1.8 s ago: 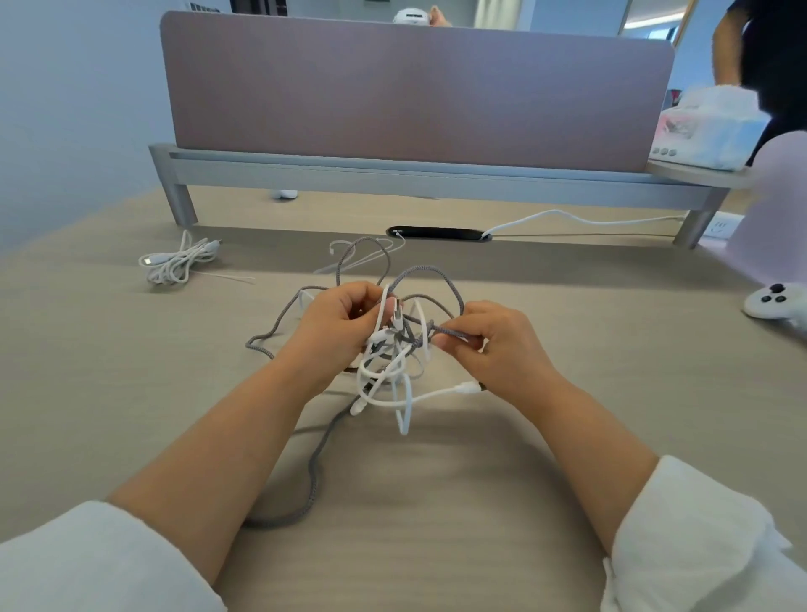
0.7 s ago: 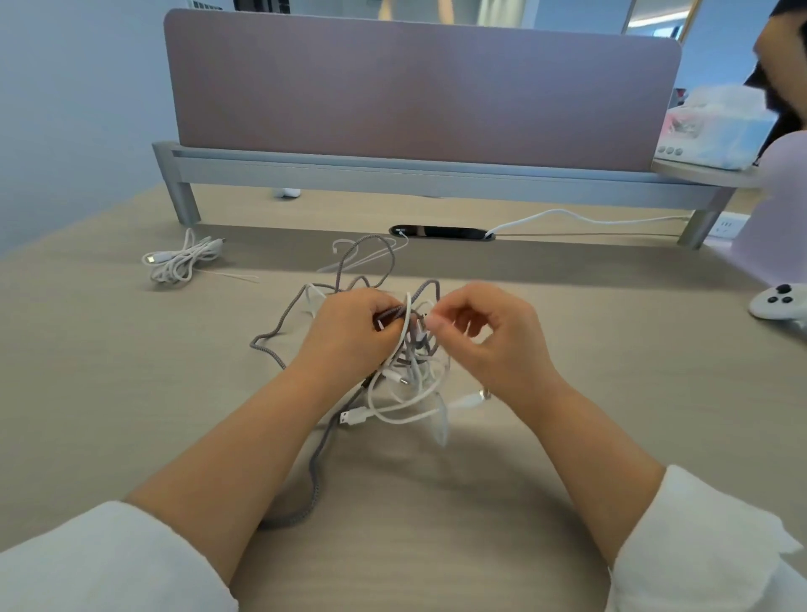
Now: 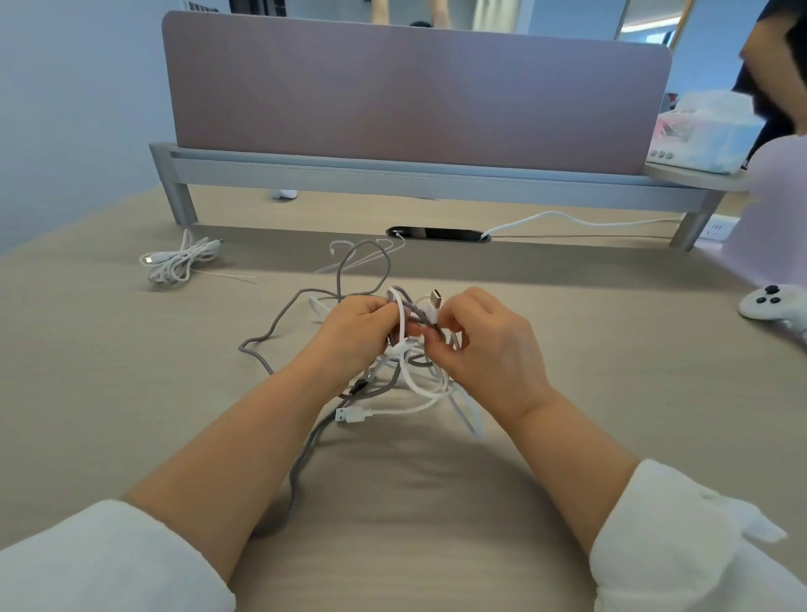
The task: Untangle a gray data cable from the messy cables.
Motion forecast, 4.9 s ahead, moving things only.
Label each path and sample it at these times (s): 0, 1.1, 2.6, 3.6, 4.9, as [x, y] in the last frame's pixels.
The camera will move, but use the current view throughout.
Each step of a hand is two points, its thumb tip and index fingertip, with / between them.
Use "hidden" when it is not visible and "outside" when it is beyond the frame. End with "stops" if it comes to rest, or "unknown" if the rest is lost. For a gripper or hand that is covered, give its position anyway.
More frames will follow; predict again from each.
gray braided data cable: [410, 318] [405, 323] [408, 332] [403, 317] [407, 336]
tangled white cables: [414, 376] [415, 373] [430, 373] [430, 361] [419, 386]
left hand: [398, 310]/[418, 336] [385, 299]/[373, 306] [397, 319]/[394, 327] [367, 287]/[390, 297] [375, 305]/[391, 314]
right hand: [429, 326]/[444, 315] [467, 292]/[468, 308] [444, 307]/[451, 336] [466, 301]/[462, 310] [421, 366]/[438, 341]

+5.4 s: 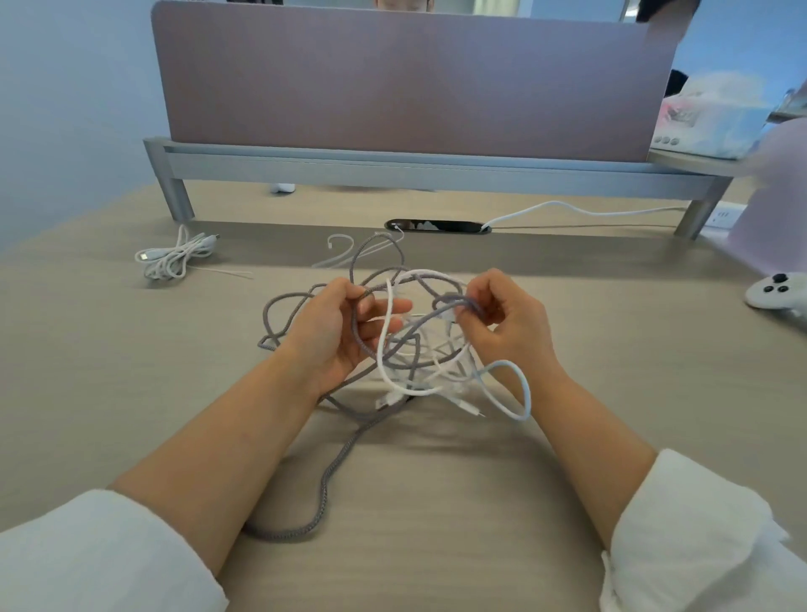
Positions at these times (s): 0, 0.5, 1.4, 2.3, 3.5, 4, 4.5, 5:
gray braided data cable: [406, 331] [409, 319] [403, 295] [377, 317] [419, 313] [391, 282] [420, 331] [420, 284]
tangled white cables: [435, 360] [425, 340] [431, 366] [450, 355] [468, 382] [454, 350] [451, 388] [470, 369]
left hand: [365, 294]/[359, 310] [350, 287]/[365, 284] [382, 265]/[364, 291] [328, 248]/[332, 276] [419, 308]/[407, 315] [296, 248]/[309, 260] [430, 327]/[420, 323] [355, 248]/[354, 264]
right hand: [459, 309]/[468, 308] [488, 321]/[498, 298] [430, 314]/[431, 313] [473, 322]/[451, 290] [433, 316]/[439, 330] [472, 301]/[468, 305] [432, 335]/[439, 334] [475, 325]/[458, 289]

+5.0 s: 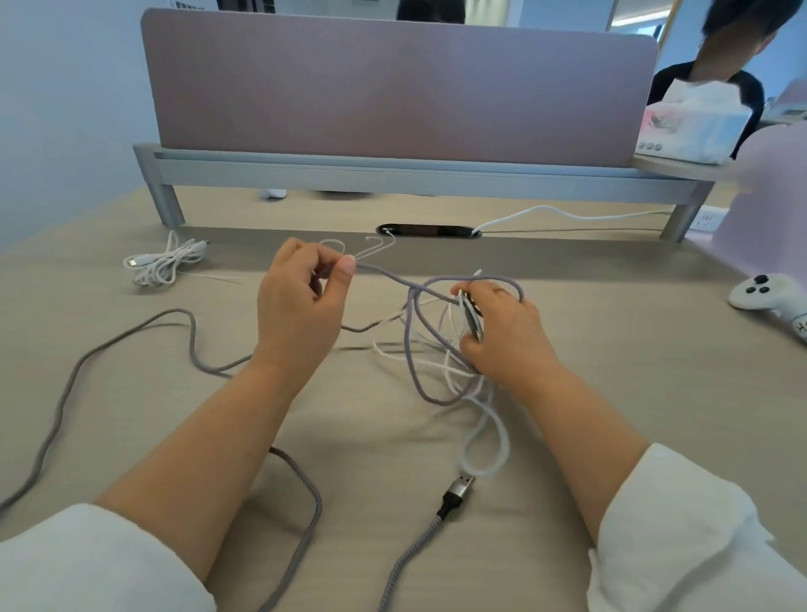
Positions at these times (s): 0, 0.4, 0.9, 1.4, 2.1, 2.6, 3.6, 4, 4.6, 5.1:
gray braided data cable: [410, 288] [399, 306] [402, 310] [409, 301] [401, 302] [397, 331] [405, 321] [424, 310] [424, 320] [427, 339]
tangled white cables: [460, 372] [448, 385] [448, 394] [443, 381] [457, 409] [454, 414] [473, 389] [468, 407] [452, 393] [443, 433]
left hand: [344, 253]/[343, 269] [376, 290]/[387, 289] [388, 292]/[372, 312] [362, 261]/[373, 278] [338, 264]/[350, 275] [382, 301]/[377, 315] [345, 326]/[333, 286] [414, 299]/[408, 311] [395, 310]/[412, 319] [405, 327]/[392, 334]
right hand: [465, 328]/[448, 293] [432, 319]/[429, 299] [454, 302]/[430, 295] [452, 297]/[437, 292] [429, 305]/[423, 306] [427, 308]/[416, 318] [463, 302]/[462, 322] [446, 310]/[443, 323] [456, 301]/[446, 283] [438, 311]/[436, 321]

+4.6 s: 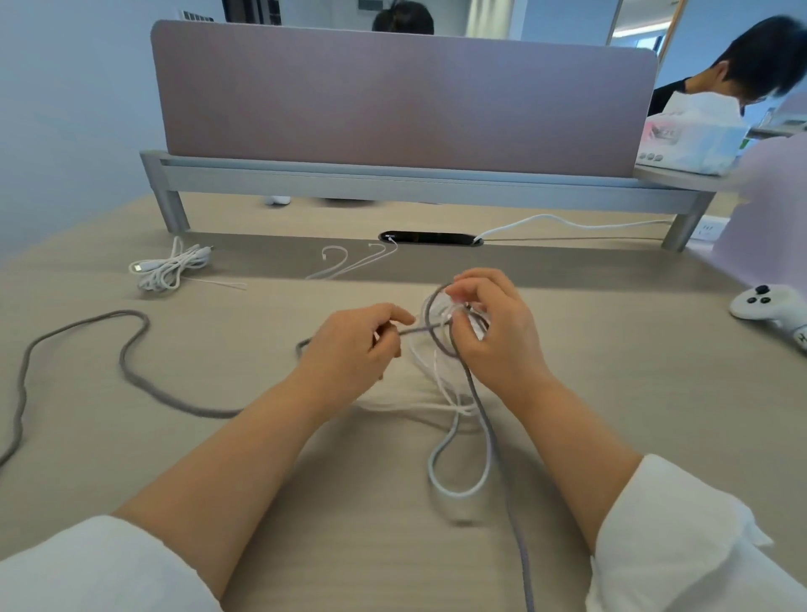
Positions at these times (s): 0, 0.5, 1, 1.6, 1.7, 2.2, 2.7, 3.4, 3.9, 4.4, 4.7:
gray braided data cable: [426, 328] [429, 347] [421, 334] [421, 326] [422, 324] [418, 319] [433, 329] [431, 332] [410, 326] [408, 323] [410, 308]
tangled white cables: [454, 401] [444, 441] [427, 411] [424, 410] [426, 409] [427, 408] [431, 401] [434, 397] [434, 398] [430, 411] [426, 400]
left hand: [397, 318]/[414, 327] [408, 335]/[394, 342] [381, 302]/[379, 311] [421, 322]/[419, 326] [418, 318]/[418, 326] [414, 312]/[416, 321] [409, 314]/[413, 322] [391, 323]/[402, 330] [395, 309]/[393, 318] [381, 306]/[386, 313] [358, 307]/[376, 312]
right hand: [458, 309]/[448, 291] [440, 319]/[438, 329] [448, 305]/[443, 317] [469, 289]/[468, 297] [460, 296]/[457, 297] [433, 316]/[430, 320] [474, 304]/[452, 292] [491, 307]/[483, 302] [464, 324]/[435, 299] [431, 320]/[433, 321] [497, 300]/[477, 302]

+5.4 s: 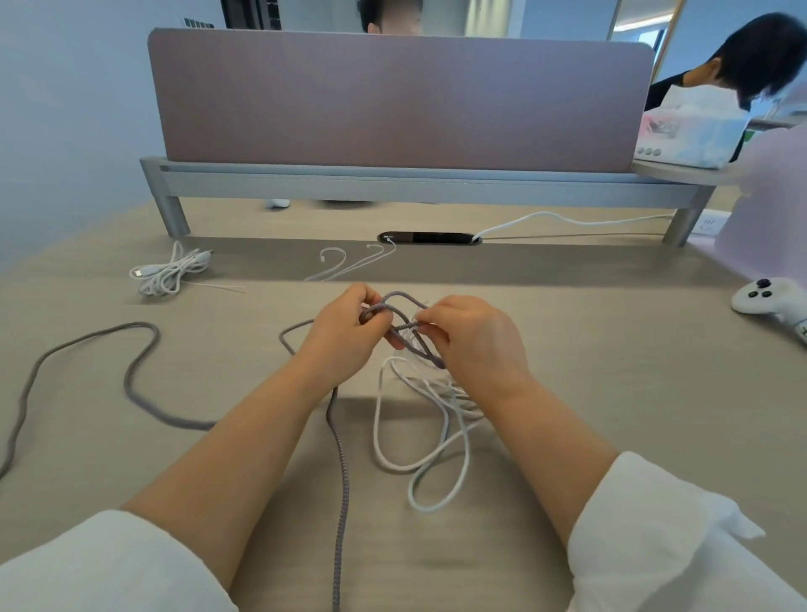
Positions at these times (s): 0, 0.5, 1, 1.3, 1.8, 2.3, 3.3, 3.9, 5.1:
tangled white cables: [439, 414] [432, 394] [422, 409] [428, 409] [421, 402] [421, 392] [433, 387] [421, 372] [426, 397]
left hand: [386, 310]/[386, 314] [367, 306]/[402, 318] [380, 303]/[380, 305] [380, 300]/[378, 301] [349, 307]/[352, 311] [360, 308]/[362, 310] [358, 320]/[361, 317] [353, 312]/[360, 320] [376, 311]/[384, 318]
right hand: [417, 331]/[414, 321] [510, 315]/[502, 306] [413, 327]/[402, 310] [420, 293]/[422, 323] [519, 274]/[502, 300] [466, 307]/[465, 320] [458, 284]/[452, 295] [486, 316]/[457, 297] [402, 328]/[408, 339]

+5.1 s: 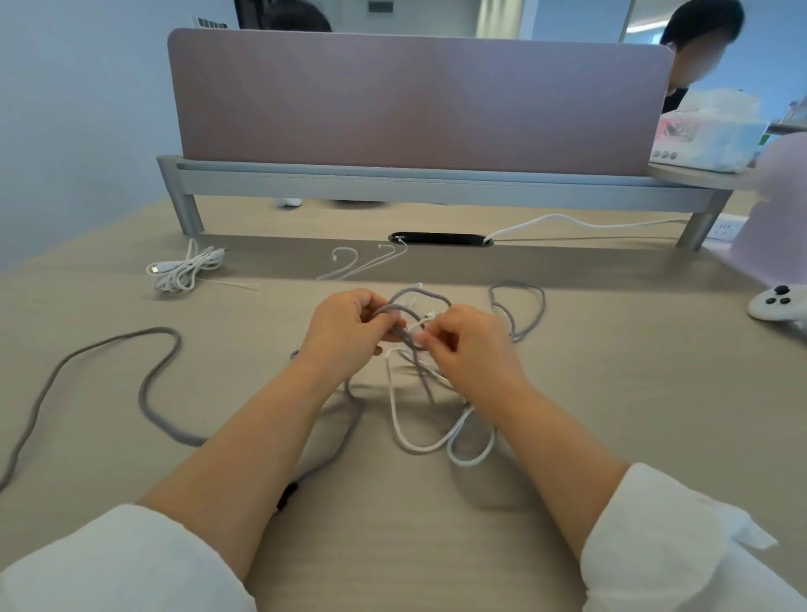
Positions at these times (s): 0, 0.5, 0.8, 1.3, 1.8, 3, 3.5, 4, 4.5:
gray braided data cable: [406, 322] [407, 317] [413, 324] [408, 322] [407, 336] [414, 323] [405, 295] [409, 311] [404, 308]
tangled white cables: [439, 397] [445, 393] [438, 369] [428, 369] [434, 392] [429, 399] [439, 398] [447, 405] [464, 409]
left hand: [390, 311]/[399, 318] [377, 301]/[384, 310] [365, 291]/[347, 280] [364, 282]/[364, 297] [375, 284]/[375, 297] [389, 288]/[387, 295] [366, 273]/[363, 285] [365, 276]/[371, 300] [354, 284]/[361, 299]
right hand: [416, 328]/[422, 340] [447, 306]/[449, 317] [529, 301]/[533, 276] [465, 327]/[474, 305] [415, 329]/[439, 338] [408, 338]/[427, 326] [457, 292]/[449, 292] [451, 297]/[459, 315] [455, 313]/[447, 305]

